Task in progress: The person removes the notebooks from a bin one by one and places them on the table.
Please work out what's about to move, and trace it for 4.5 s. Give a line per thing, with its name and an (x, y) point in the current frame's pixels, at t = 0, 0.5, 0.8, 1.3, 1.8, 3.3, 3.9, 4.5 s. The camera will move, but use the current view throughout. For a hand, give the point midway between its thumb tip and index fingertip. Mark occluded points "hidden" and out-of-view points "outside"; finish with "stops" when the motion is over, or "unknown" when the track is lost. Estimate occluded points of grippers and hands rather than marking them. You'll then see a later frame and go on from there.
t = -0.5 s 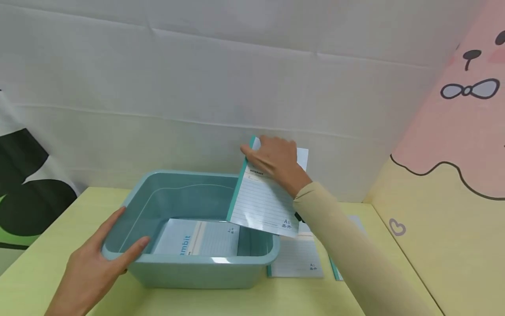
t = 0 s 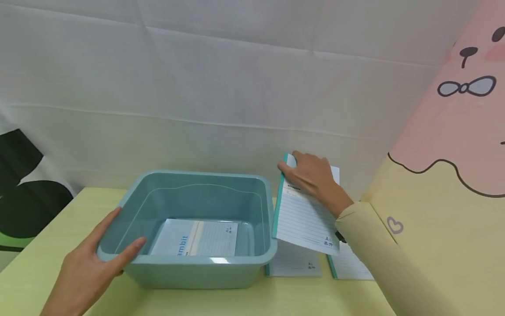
light blue Gambit notebook with teal spine: (309, 205) (340, 239) (355, 260) (364, 280) (366, 287) (372, 271) stops
right hand: (281, 167) (308, 194) (318, 216) (323, 238) (326, 254) (250, 189) (202, 173) (170, 172)

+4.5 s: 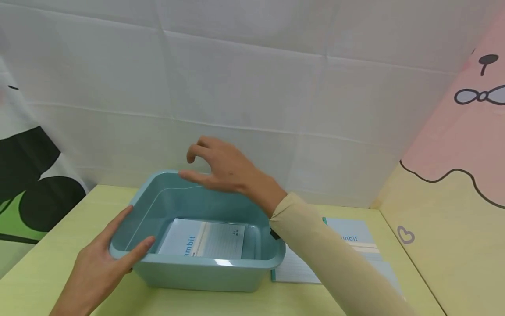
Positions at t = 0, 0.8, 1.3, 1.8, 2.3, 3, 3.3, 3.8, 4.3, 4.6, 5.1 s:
light blue Gambit notebook with teal spine: (203, 241) (203, 241) (203, 241) (203, 241) (205, 250) (207, 243) (209, 239) (209, 229) (205, 212) (214, 199) (232, 187)
right hand: (181, 172) (161, 208) (157, 225) (157, 244) (160, 258) (162, 256) (164, 253) (165, 229) (161, 193) (176, 164) (200, 148)

